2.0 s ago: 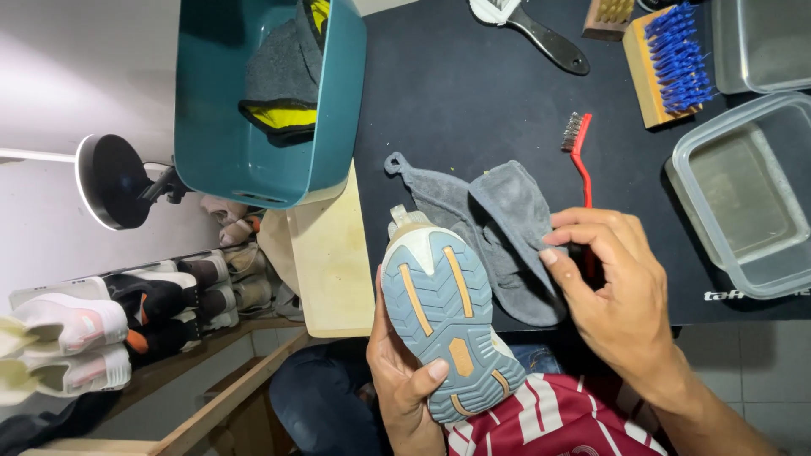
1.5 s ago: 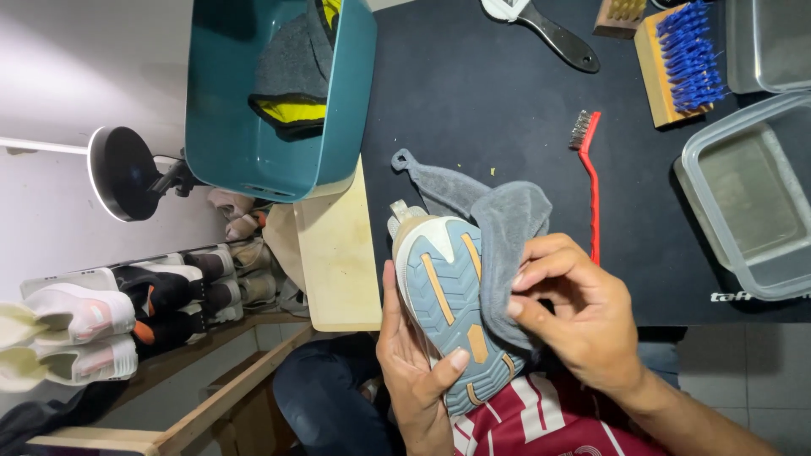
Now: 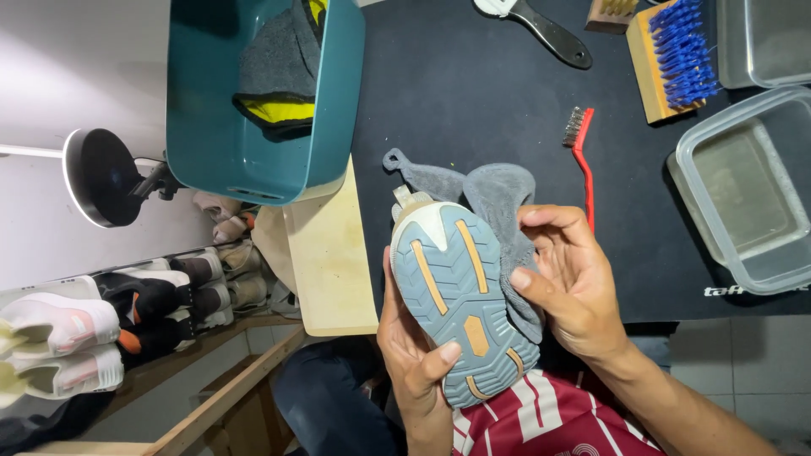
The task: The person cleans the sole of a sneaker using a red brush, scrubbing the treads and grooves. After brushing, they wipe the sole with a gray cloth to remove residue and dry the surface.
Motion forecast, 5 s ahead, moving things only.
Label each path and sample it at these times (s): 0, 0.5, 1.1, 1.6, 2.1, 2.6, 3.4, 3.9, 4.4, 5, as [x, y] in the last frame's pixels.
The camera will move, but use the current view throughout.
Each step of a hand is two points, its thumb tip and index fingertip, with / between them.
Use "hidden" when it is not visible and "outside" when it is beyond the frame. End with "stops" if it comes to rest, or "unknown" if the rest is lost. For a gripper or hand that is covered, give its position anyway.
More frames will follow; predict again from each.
sneaker with blue-gray and orange sole: [461, 301] [456, 287] [446, 288] [445, 276] [429, 275] [448, 277] [439, 288] [435, 295] [425, 292] [432, 265]
gray microfiber cloth with loop: [504, 228] [519, 218] [530, 252] [509, 234] [484, 211] [516, 282] [514, 257] [499, 235] [506, 280] [515, 271]
left hand: [451, 346]/[390, 252] [472, 311]/[392, 238] [454, 309]/[373, 239] [469, 296]/[386, 227] [465, 296]/[387, 226] [458, 347]/[398, 248] [446, 320]/[393, 234] [427, 308]/[386, 233] [402, 307]/[368, 234] [412, 258]/[371, 200]
right hand: [517, 275]/[529, 220] [504, 271]/[486, 269] [546, 293]/[535, 281] [492, 292]/[477, 288] [455, 246]/[454, 238] [572, 269]/[570, 264] [466, 320]/[470, 312] [475, 289]/[478, 280] [519, 344]/[514, 336] [482, 336]/[479, 325]

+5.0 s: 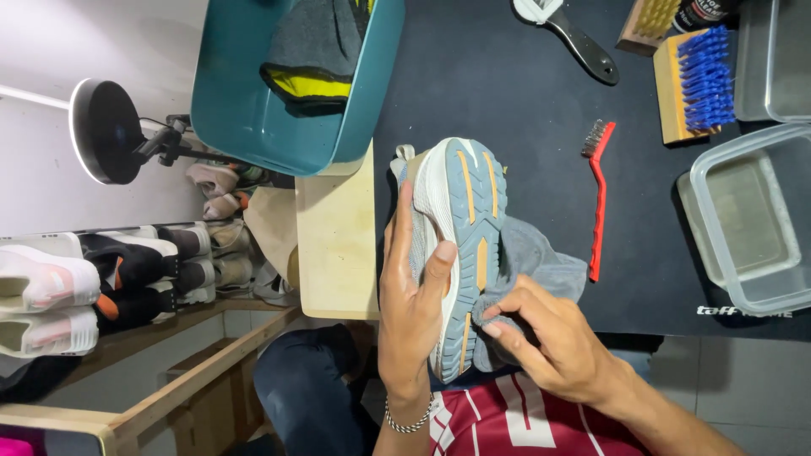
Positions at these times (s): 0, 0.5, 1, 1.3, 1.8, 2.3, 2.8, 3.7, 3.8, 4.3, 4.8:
sneaker with blue-gray and orange sole: [460, 251] [458, 248] [453, 250] [442, 245] [443, 217] [450, 206] [444, 205] [451, 206] [447, 194] [447, 206] [448, 203]
gray microfiber cloth with loop: [532, 269] [531, 264] [532, 268] [515, 290] [525, 266] [521, 260] [496, 279] [508, 266] [511, 260] [515, 272] [516, 262]
left hand: [445, 240]/[403, 181] [428, 232]/[411, 186] [499, 367]/[396, 269] [454, 341]/[373, 285] [429, 317]/[395, 257] [433, 301]/[412, 248] [423, 304]/[404, 246] [455, 298]/[430, 240] [443, 290]/[423, 244] [414, 290]/[406, 241] [425, 287]/[411, 240]
right hand: [494, 328]/[491, 318] [498, 327]/[494, 320] [511, 323]/[506, 331] [556, 309]/[555, 303] [473, 309]/[473, 294] [491, 287]/[494, 275] [506, 286]/[506, 279] [504, 269]/[504, 259] [477, 308]/[477, 291] [500, 317]/[497, 309] [495, 303]/[487, 299]

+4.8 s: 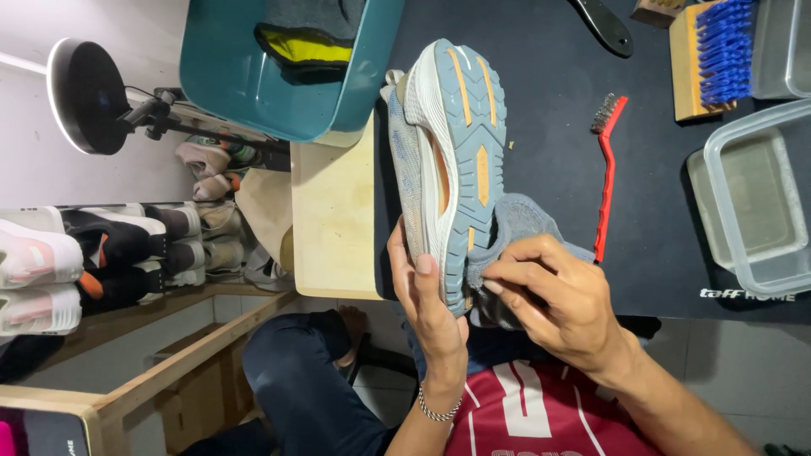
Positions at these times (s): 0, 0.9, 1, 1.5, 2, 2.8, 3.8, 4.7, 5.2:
sneaker with blue-gray and orange sole: [450, 172] [477, 172] [472, 165] [479, 153] [487, 157] [483, 156] [505, 150] [488, 157] [498, 150]
gray microfiber cloth with loop: [520, 234] [560, 259] [570, 260] [564, 252] [536, 239] [551, 268] [547, 227] [561, 263] [551, 227]
left hand: [424, 258]/[409, 212] [409, 239]/[450, 207] [406, 237]/[447, 201] [411, 223]/[453, 185] [420, 226]/[452, 187] [411, 230]/[453, 191] [450, 224]/[453, 178] [421, 236]/[440, 188] [442, 221]/[450, 174]
right hand: [496, 277]/[488, 272] [609, 247]/[602, 244] [635, 250]/[621, 243] [566, 278]/[568, 271] [528, 284]/[509, 280] [581, 266]/[584, 254] [555, 258]/[529, 254] [576, 264]/[569, 259] [529, 269]/[520, 257]

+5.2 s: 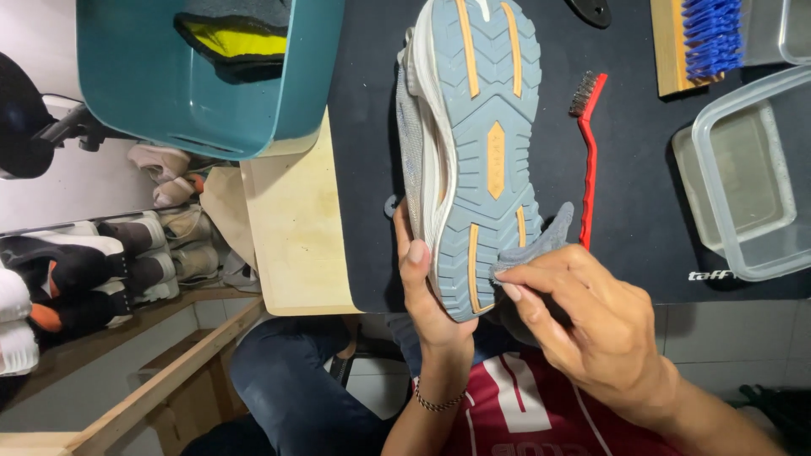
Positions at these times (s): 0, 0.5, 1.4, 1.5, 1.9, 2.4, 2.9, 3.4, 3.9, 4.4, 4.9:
sneaker with blue-gray and orange sole: [473, 155] [450, 141] [492, 129] [495, 132] [491, 126] [413, 126] [485, 123] [519, 113] [487, 133] [538, 114] [541, 110]
gray microfiber cloth with loop: [539, 253] [571, 279] [622, 364] [626, 373] [555, 347] [512, 329] [532, 357] [601, 357] stops
left hand: [417, 243]/[422, 182] [372, 233]/[415, 186] [431, 205]/[468, 158] [430, 208]/[473, 159] [432, 187]/[480, 149] [336, 210]/[389, 164] [407, 196]/[447, 141] [463, 168]/[501, 117] [415, 235]/[468, 144] [466, 212]/[508, 143] [483, 198]/[521, 144]
right hand: [516, 289]/[506, 274] [625, 262]/[627, 263] [639, 299]/[640, 296] [590, 322]/[602, 316] [491, 356]/[485, 347] [539, 290]/[534, 278] [547, 284]/[545, 271] [572, 315]/[601, 194] [605, 293]/[633, 200] [610, 292]/[645, 212] [608, 289]/[645, 212]

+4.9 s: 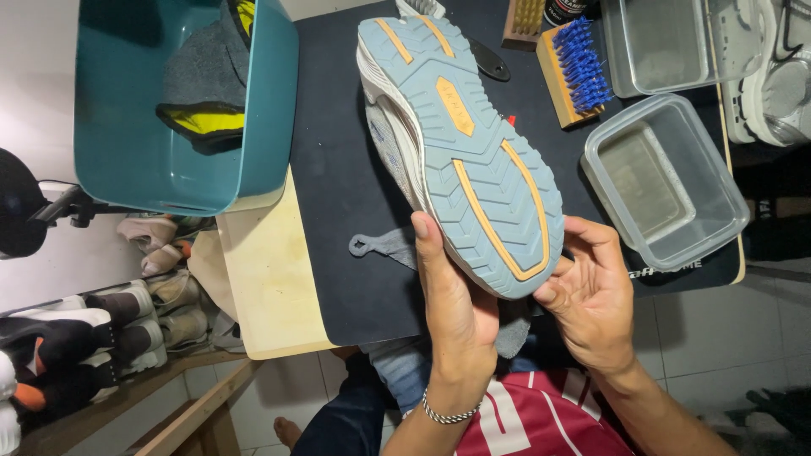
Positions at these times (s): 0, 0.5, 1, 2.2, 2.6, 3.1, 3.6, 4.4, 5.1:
sneaker with blue-gray and orange sole: [460, 149] [422, 168] [389, 187] [355, 209] stops
gray microfiber cloth with loop: [512, 327] [512, 327] [512, 327] [547, 311] [530, 326] [521, 310] [580, 267] [536, 341] [546, 337]
left hand: [412, 223]/[450, 178] [375, 230]/[420, 175] [400, 211]/[413, 203] [435, 391]/[369, 285] [500, 317]/[475, 305] [476, 290]/[432, 259] [264, 317]/[274, 298] [315, 446]/[326, 418] outside/[559, 404]
right hand: [538, 289]/[560, 221] [526, 289]/[543, 230] [480, 354]/[483, 281] [619, 261]/[570, 237] [580, 259]/[515, 208] [595, 250]/[567, 264] [791, 327]/[712, 138] [732, 300]/[713, 238] [576, 386]/[593, 340]

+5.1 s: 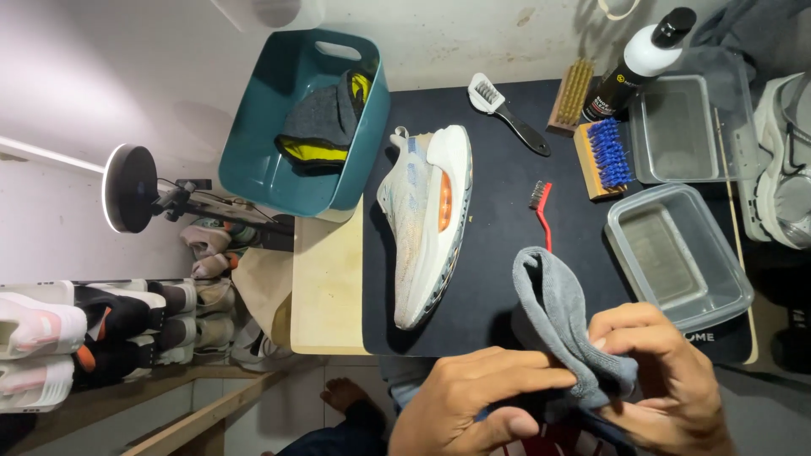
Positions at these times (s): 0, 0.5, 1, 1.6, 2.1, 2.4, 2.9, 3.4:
sneaker with blue-gray and orange sole: [424, 220] [424, 220] [421, 234] [442, 302] [436, 294] [434, 291] [469, 278] [467, 285]
gray microfiber cloth with loop: [564, 329] [657, 294] [622, 200] [427, 139] [432, 133] stops
teal plastic bin: [304, 125] [304, 125] [304, 125] [304, 125] [304, 125] [303, 125] [297, 135] [280, 109]
left hand: [533, 418]/[570, 380] [392, 207]/[363, 185] [404, 228]/[400, 200] [409, 301]/[400, 284] [304, 233]/[283, 215] [329, 215]/[327, 204] [345, 226]/[345, 217] outside
right hand: [585, 391]/[603, 350] [727, 291]/[744, 219] [666, 166]/[662, 94] [482, 106]/[475, 58] [466, 264]/[484, 202] [462, 319]/[485, 250] [501, 297]/[506, 239] [500, 301]/[517, 236]

